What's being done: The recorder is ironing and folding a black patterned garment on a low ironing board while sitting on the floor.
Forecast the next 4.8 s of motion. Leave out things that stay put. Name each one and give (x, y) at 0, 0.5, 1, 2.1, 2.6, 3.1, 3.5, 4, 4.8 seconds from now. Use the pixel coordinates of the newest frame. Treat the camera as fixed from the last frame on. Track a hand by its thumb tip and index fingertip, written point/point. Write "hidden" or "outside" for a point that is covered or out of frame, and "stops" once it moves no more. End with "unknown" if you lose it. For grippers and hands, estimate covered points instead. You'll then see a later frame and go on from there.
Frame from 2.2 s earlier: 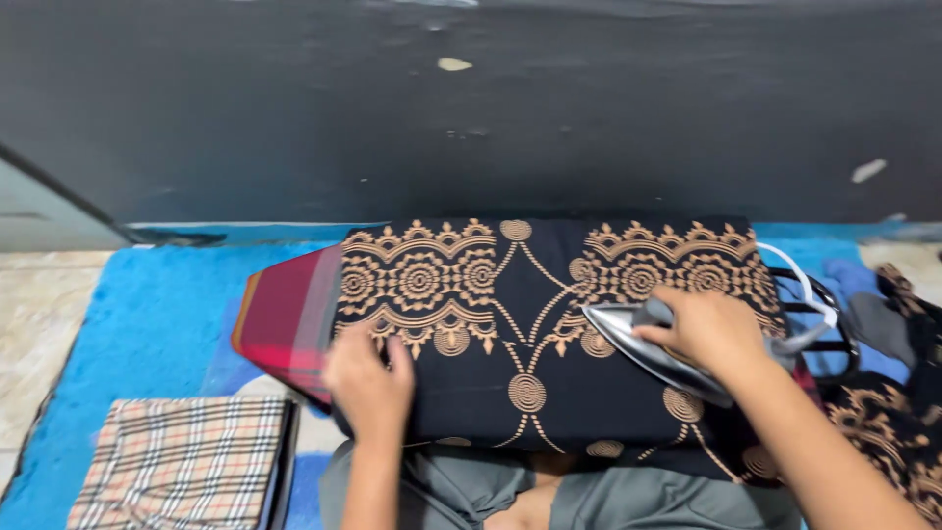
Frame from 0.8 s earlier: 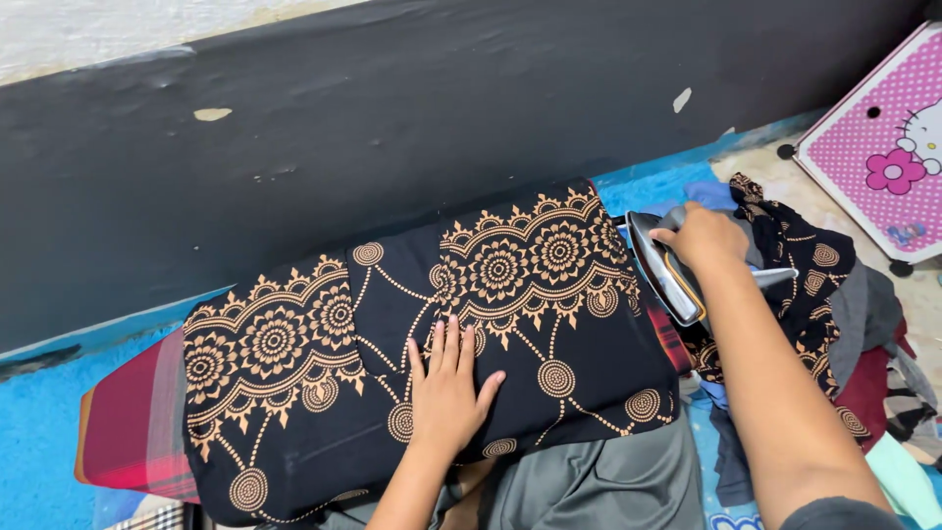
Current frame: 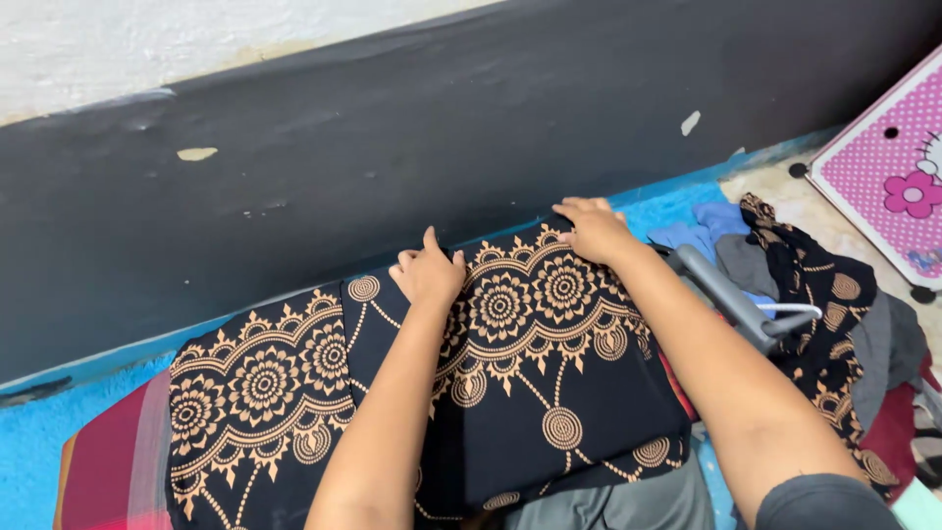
black garment with gold floral pattern: (442, 383) (438, 388) (419, 405) (410, 396) (399, 409) (399, 409) (395, 400) (375, 427) (388, 421)
left hand: (461, 255)/(428, 229) (465, 230)/(448, 200) (449, 380)/(456, 365) (478, 514)/(483, 498) (465, 419)/(442, 374) (210, 395)/(180, 384) (191, 329)/(163, 320) outside (187, 476)/(163, 460)
right hand: (561, 236)/(558, 200) (564, 247)/(566, 227) (656, 345)/(635, 328) (685, 449)/(671, 440) (526, 413)/(520, 368) (384, 356)/(379, 327) (311, 287)/(325, 254) (420, 461)/(390, 457) (534, 348)/(527, 332)

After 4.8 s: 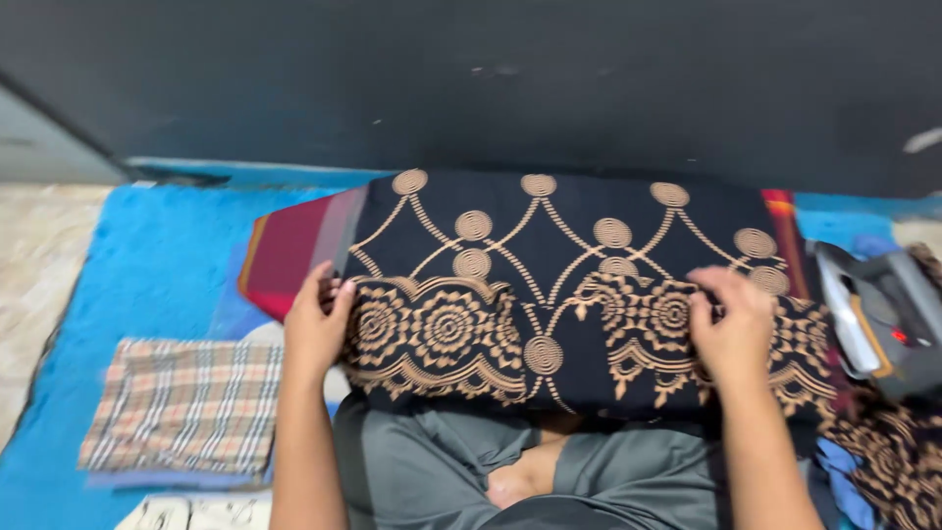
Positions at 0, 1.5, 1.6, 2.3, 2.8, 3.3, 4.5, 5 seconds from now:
black garment with gold floral pattern: (567, 297) (555, 253) (553, 263) (569, 272) (573, 270) (576, 275) (570, 267) (575, 278)
left hand: (349, 286)/(331, 265) (364, 111)/(369, 93) (365, 130)/(368, 113) (350, 309)/(328, 320) (345, 308)/(315, 312) (369, 214)/(358, 218) (337, 327)/(328, 330) (333, 246)/(323, 239)
right hand: (694, 294)/(694, 277) (750, 149)/(751, 132) (743, 157)/(745, 141) (766, 346)/(793, 330) (763, 343)/(779, 329) (492, 237)/(510, 233) (474, 369)/(459, 308) (619, 272)/(623, 249)

